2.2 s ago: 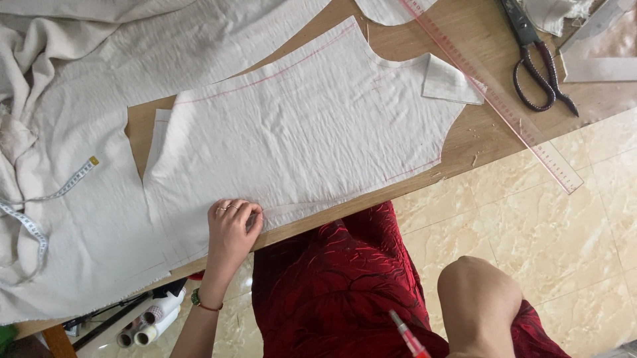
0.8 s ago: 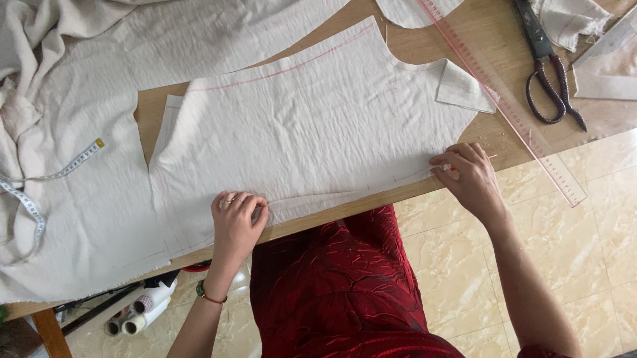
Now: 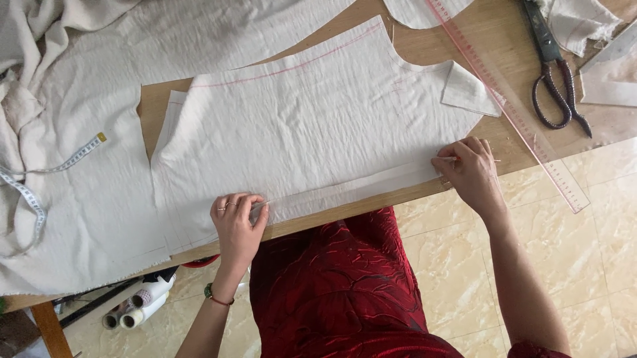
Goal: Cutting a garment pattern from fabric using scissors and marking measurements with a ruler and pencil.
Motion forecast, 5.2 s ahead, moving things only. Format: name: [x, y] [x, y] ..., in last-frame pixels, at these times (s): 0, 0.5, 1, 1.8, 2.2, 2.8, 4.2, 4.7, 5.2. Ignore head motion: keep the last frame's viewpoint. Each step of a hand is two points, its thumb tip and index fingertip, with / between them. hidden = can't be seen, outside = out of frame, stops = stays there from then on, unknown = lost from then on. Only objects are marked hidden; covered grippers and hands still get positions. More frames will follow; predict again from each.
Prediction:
clear pink plastic ruler: [500, 99] [500, 99] [500, 99] [447, 108] [406, 174] [405, 182] [415, 183] [413, 182] [403, 183]
red marking pencil: [470, 160] [466, 159] hidden hidden hidden hidden [443, 186] hidden hidden
left hand: [266, 207]/[261, 203] [380, 217]/[394, 200] [412, 213]/[420, 173] [412, 209]/[418, 173] [410, 204]/[409, 177] [383, 183]/[391, 174] [381, 184]/[410, 177] [382, 185]/[410, 178] [373, 179]/[384, 168]
right hand: [435, 163]/[442, 157] [433, 162]/[443, 157] [466, 149]/[479, 137] [496, 193]/[496, 204] [446, 253]/[441, 260] [442, 265]/[439, 275] [462, 187]/[446, 187] [463, 209]/[453, 210] [419, 221]/[418, 219]

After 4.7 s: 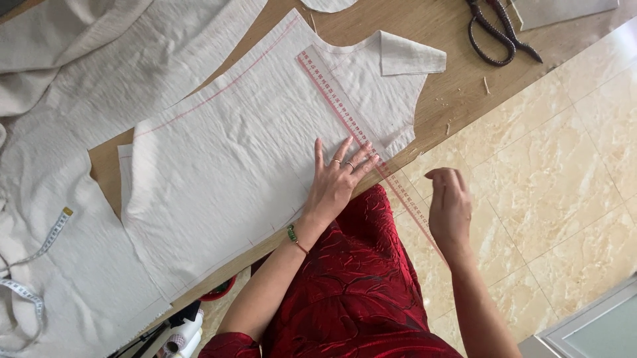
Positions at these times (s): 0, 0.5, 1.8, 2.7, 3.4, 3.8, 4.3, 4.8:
clear pink plastic ruler: [379, 163] [371, 166] [358, 184] [359, 184] [355, 189] [339, 203] stops
left hand: [352, 174]/[376, 159] [341, 171]/[347, 157] [350, 173]/[350, 163] [366, 183]/[350, 163] [331, 188]/[332, 175] [318, 189]/[321, 183] [316, 189]/[322, 184] [315, 194]/[327, 185]
right hand: [434, 174]/[426, 178] [399, 198]/[398, 196] [383, 214]/[381, 210] [399, 176]/[384, 178] [381, 212]/[376, 207] [366, 222]/[362, 218] [364, 228]/[360, 222] [365, 228]/[361, 222]

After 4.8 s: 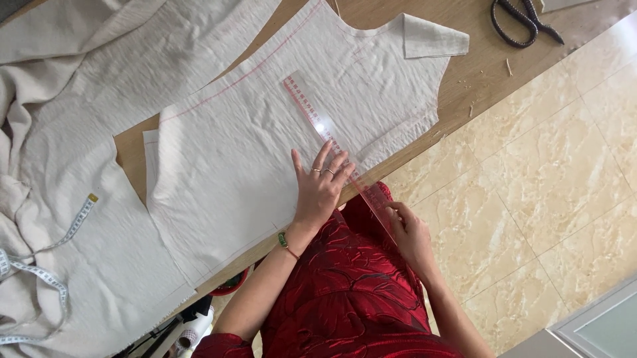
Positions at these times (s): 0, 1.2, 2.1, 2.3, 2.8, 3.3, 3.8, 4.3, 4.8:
clear pink plastic ruler: [364, 188] [364, 189] [344, 206] [339, 208] [343, 207] [342, 206] [342, 205] [336, 208] [322, 221]
red marking pencil: hidden hidden hidden hidden hidden [364, 192] [375, 214] hidden hidden
left hand: [339, 178]/[351, 168] [359, 180]/[353, 167] [318, 188]/[317, 175] [318, 191]/[323, 178] [316, 196]/[328, 180] [317, 196]/[329, 180] [316, 198]/[328, 180] [311, 198]/[319, 185] [293, 213]/[306, 203]
right hand: [389, 211]/[384, 206] [411, 191]/[406, 201] [368, 226]/[363, 221] [366, 227]/[362, 222] [366, 226]/[363, 221] [386, 195]/[366, 189] [378, 201]/[373, 210] [353, 226]/[351, 217] [338, 239]/[336, 232]

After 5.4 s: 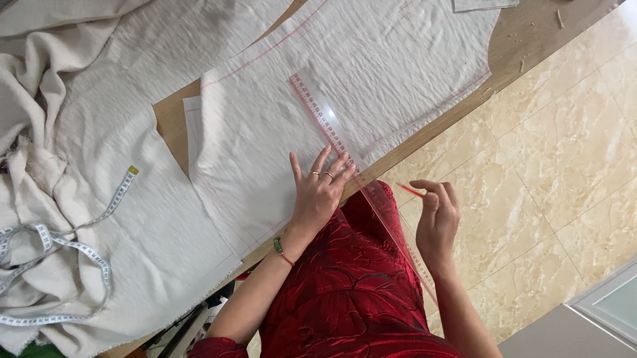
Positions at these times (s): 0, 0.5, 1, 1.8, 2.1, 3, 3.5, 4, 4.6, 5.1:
clear pink plastic ruler: [367, 188] [367, 186] [366, 188] [366, 188] [367, 187] [347, 199] stops
red marking pencil: [414, 192] [393, 169] [393, 169] [401, 179] hidden hidden hidden [373, 191] [361, 190] hidden
left hand: [345, 183]/[354, 171] [370, 195]/[353, 168] [372, 193]/[353, 166] [373, 192]/[354, 166] [371, 191]/[355, 167] [323, 191]/[331, 182] [342, 202]/[331, 183] [344, 204]/[329, 182] [344, 205]/[330, 182] [336, 201]/[328, 183]
right hand: [430, 191]/[413, 183] [417, 167]/[394, 169] [414, 166]/[393, 169] [417, 170]/[402, 180] [389, 191]/[385, 189] [362, 214]/[359, 211] [388, 207]/[380, 200] [395, 191]/[372, 188] [380, 188]/[366, 191] [363, 220]/[360, 216]

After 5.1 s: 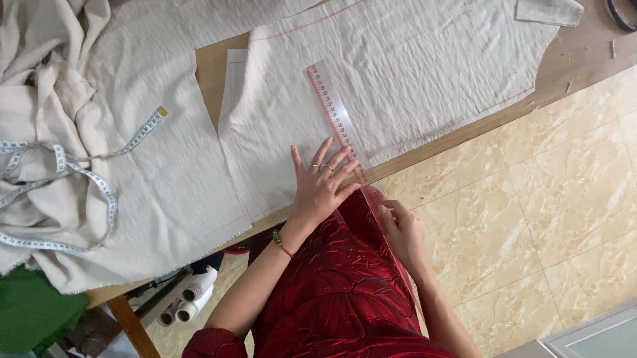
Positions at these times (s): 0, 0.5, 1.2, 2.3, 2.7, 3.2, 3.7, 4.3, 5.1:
clear pink plastic ruler: [367, 184] [368, 179] [344, 199] [340, 199] [339, 199] [342, 195] [379, 183] [369, 180] [508, 13]
left hand: [360, 184]/[356, 164] [325, 195]/[334, 181] [322, 190]/[323, 178] [334, 199]/[336, 180] [334, 198]/[336, 178] [317, 189]/[324, 173] [295, 178]/[299, 171] [288, 164]/[291, 162] [286, 152]/[293, 156]
right hand: [382, 208]/[379, 204] [384, 205]/[378, 206] [356, 219]/[353, 215] [379, 196]/[363, 193] [376, 193]/[364, 194] [361, 218]/[364, 216] [395, 210]/[390, 210] [390, 208]/[386, 207] [558, 40]/[550, 45]

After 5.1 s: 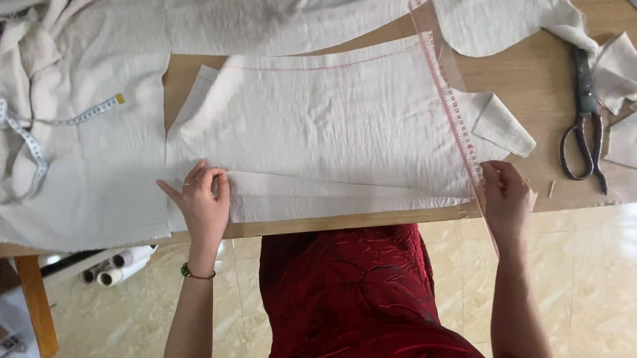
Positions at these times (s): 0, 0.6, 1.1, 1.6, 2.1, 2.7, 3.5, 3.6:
cut cream fabric pattern piece: [338, 134] [328, 142] [328, 143] [314, 144] [316, 143] [299, 138] outside outside
clear pink plastic ruler: [461, 127] [565, 121] [557, 97] stops
left hand: [220, 179]/[225, 184] [200, 195]/[182, 195] [191, 183]/[178, 183] [248, 169]/[238, 154] [243, 153]/[233, 139] [290, 147]/[291, 138] [275, 45]/[257, 1] [276, 86]/[257, 48]
right hand: [492, 169]/[486, 169] [582, 102]/[577, 116] [507, 134]/[522, 128] [363, 154]/[371, 142] [351, 159]/[366, 142] [383, 143]/[393, 133] [387, 138]/[392, 130] [386, 138]/[394, 129]

